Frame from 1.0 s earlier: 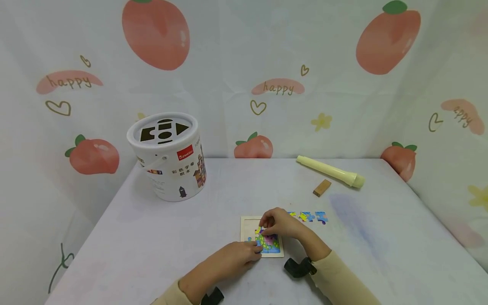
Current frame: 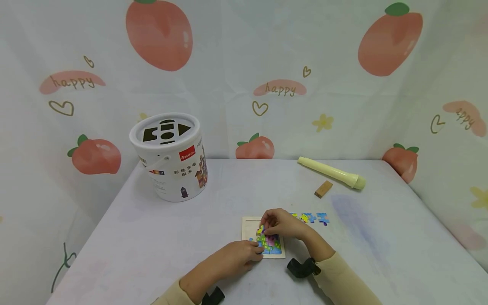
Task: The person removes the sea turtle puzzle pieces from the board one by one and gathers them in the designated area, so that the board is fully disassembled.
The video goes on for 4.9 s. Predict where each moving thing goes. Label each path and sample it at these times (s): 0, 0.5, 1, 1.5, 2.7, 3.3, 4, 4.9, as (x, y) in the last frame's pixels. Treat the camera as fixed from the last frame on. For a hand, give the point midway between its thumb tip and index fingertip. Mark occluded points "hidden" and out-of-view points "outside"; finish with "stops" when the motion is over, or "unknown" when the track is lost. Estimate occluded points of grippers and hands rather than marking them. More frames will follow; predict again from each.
yellow, green and purple puzzle piece: (263, 235) (265, 234) (288, 232) (308, 234) (311, 233) (311, 233) hidden hidden
left hand: (256, 267) (256, 265) (256, 257) (255, 255) (251, 253) unknown
right hand: (260, 232) (263, 227) (286, 227) (309, 228) (313, 236) (312, 236) (295, 234) (269, 236)

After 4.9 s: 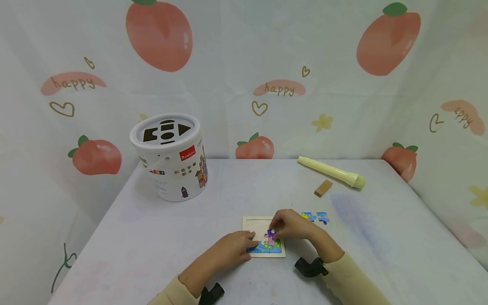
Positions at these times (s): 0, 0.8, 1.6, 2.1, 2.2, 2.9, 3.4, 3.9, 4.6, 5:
purple puzzle piece: (272, 235) (272, 234) (272, 234) (273, 234) (273, 234) (272, 234) (272, 233) (276, 232) (302, 231) (317, 230)
right hand: (269, 236) (269, 235) (270, 233) (271, 234) (270, 234) (270, 234) (271, 234) (276, 233) (301, 231) (318, 230)

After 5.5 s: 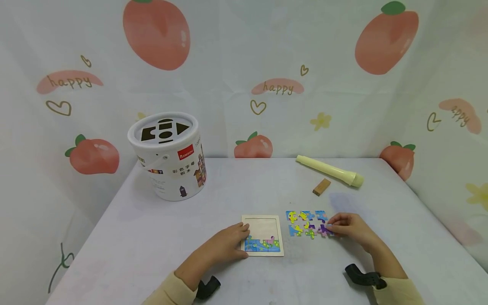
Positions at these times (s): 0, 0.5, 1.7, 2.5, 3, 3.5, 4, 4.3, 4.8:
right hand: (327, 228) (327, 228) (327, 232) (327, 228) (299, 226) (261, 228) (249, 243) stops

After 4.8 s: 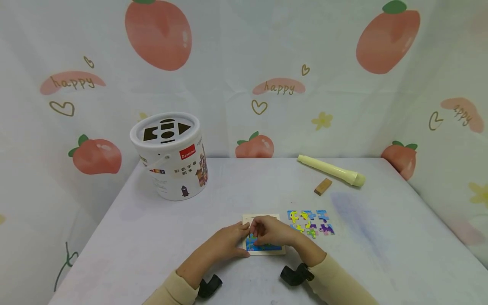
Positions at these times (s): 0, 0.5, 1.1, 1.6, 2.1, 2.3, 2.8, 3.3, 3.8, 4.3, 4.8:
blue corner puzzle piece: (252, 243) (254, 241) (276, 243) (296, 246) (302, 247) stops
right hand: (250, 241) (253, 235) (275, 238) (296, 241) (302, 246) (302, 246) (303, 252) (303, 251) (302, 250) (293, 245) (269, 241)

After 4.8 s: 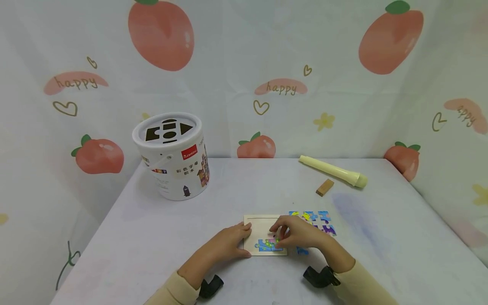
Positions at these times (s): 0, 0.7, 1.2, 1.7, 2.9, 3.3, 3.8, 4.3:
blue and green edge puzzle piece: (265, 246) (264, 245) (264, 245) (264, 245) (274, 242) (289, 242) (307, 243) (316, 245)
right hand: (271, 241) (264, 244) (264, 246) (265, 247) (274, 240) (290, 239) (310, 240) (318, 242)

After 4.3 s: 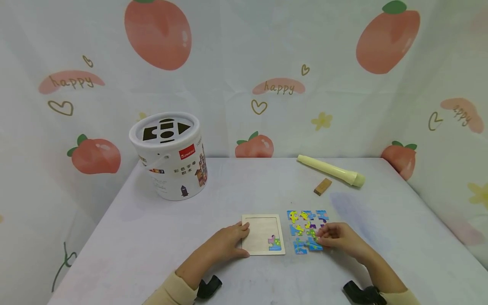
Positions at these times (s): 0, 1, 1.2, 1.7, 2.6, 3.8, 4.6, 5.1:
right hand: (316, 241) (318, 245) (318, 245) (318, 250) (318, 249) (285, 234) (272, 239) (272, 240)

